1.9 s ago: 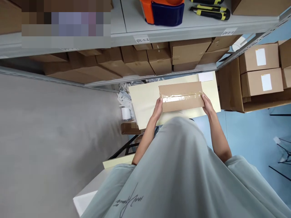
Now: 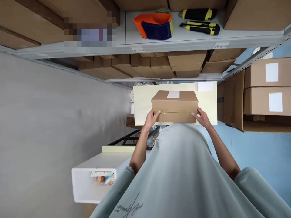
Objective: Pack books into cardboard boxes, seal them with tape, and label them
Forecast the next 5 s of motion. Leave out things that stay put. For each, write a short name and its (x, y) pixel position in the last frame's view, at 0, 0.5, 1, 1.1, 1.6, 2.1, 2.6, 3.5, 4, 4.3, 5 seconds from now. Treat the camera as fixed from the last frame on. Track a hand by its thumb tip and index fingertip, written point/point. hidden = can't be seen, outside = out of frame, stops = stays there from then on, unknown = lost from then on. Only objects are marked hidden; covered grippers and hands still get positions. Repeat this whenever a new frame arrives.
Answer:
white shipping label: (205, 86) (205, 86) (205, 86) (205, 86) (205, 86) (202, 86) (204, 83) (194, 86) (195, 84) (189, 88) (171, 104)
left hand: (160, 111)/(160, 108) (165, 118)/(163, 116) (152, 112)/(151, 106) (153, 107)/(151, 101) (198, 96)/(199, 88) (200, 94)/(202, 89) (211, 83)/(208, 78) (198, 85)/(193, 82) (195, 84)/(191, 80) (184, 87)/(182, 81) (160, 98)/(164, 101)

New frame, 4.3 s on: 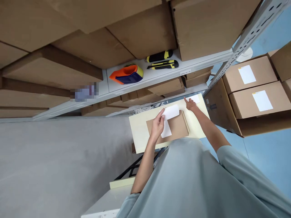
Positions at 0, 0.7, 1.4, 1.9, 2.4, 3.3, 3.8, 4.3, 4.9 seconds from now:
white shipping label: (171, 112) (150, 139) (129, 140) (134, 152) (126, 158) (126, 154) (136, 157) (136, 154) (142, 148)
label backing paper: hidden hidden hidden hidden hidden (112, 152) (68, 143) hidden hidden
left hand: (164, 115)/(164, 108) (139, 137)/(148, 134) (135, 156)/(143, 149) (133, 154)/(138, 152) (131, 157)/(134, 156) (98, 154)/(104, 155) (64, 142)/(74, 146) (92, 132)/(95, 130) (139, 153)/(144, 151)
right hand: (186, 105)/(185, 98) (157, 141)/(167, 142) (136, 143)/(149, 144) (137, 146)/(147, 140) (129, 156)/(135, 153) (137, 152)/(145, 153) (144, 154)/(151, 154) (145, 155)/(151, 154) (145, 159)/(146, 158)

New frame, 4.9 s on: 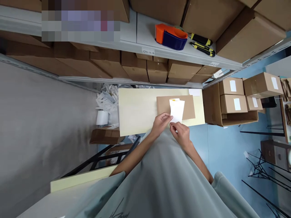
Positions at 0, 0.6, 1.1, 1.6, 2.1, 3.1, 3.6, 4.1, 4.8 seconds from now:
white shipping label: (177, 111) (190, 107) (182, 112) (182, 108) (177, 107) stops
left hand: (174, 116)/(171, 118) (189, 111)/(185, 113) (184, 110)/(181, 108) (178, 111)/(176, 113) (172, 110)/(173, 112) (171, 107)/(172, 111) stops
right hand: (171, 125)/(169, 126) (194, 111)/(193, 113) (191, 115)/(190, 117) (187, 111)/(187, 114) (182, 109)/(182, 111) stops

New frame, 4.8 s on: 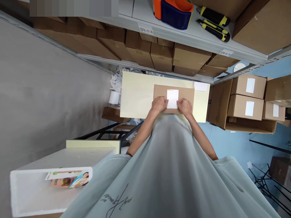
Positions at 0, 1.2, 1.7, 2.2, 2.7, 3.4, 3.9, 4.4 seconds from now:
left hand: (167, 100)/(166, 104) (168, 89)/(166, 97) (167, 109)/(167, 102) (169, 89)/(167, 99) (170, 106)/(166, 102) (169, 106)/(167, 102) (161, 102)/(162, 104) (156, 113)/(154, 100)
right hand: (178, 101)/(178, 104) (176, 89)/(177, 99) (177, 108)/(178, 106) (178, 89)/(178, 102) (174, 106)/(179, 106) (174, 99)/(178, 104) (179, 107)/(180, 105) (183, 113)/(187, 108)

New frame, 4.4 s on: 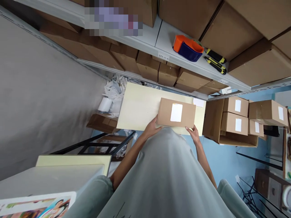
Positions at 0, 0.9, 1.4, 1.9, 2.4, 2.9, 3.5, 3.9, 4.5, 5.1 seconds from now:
taped cardboard box: (176, 114) (164, 116) (165, 116) (165, 115) (162, 120) (171, 136) (205, 183) (229, 176) (261, 147) (265, 114)
white shipping label: (176, 113) hidden hidden hidden hidden (181, 127) (218, 176) (240, 170) (268, 144) (269, 110)
left hand: (161, 127)/(159, 114) (147, 108)/(146, 103) (147, 109)/(145, 103) (149, 108)/(148, 103) (146, 115)/(146, 115) (156, 138)/(154, 139) (201, 176)/(197, 167) (232, 167)/(222, 158) (256, 149)/(253, 140) (258, 115)/(258, 108)
right hand: (186, 127)/(188, 123) (180, 117)/(185, 113) (181, 118)/(186, 114) (183, 118)/(184, 114) (181, 124)/(182, 118) (194, 150)/(196, 143) (226, 201)/(218, 192) (249, 195)/(240, 188) (279, 164)/(270, 159) unknown

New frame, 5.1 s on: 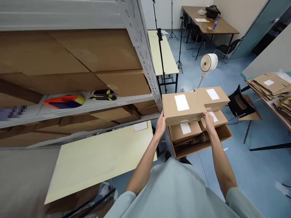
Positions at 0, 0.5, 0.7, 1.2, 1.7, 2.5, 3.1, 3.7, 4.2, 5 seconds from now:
left hand: (165, 115)/(166, 107) (168, 110)/(166, 107) (169, 107)/(166, 104) (170, 125)/(167, 122) (115, 199)/(118, 193) unknown

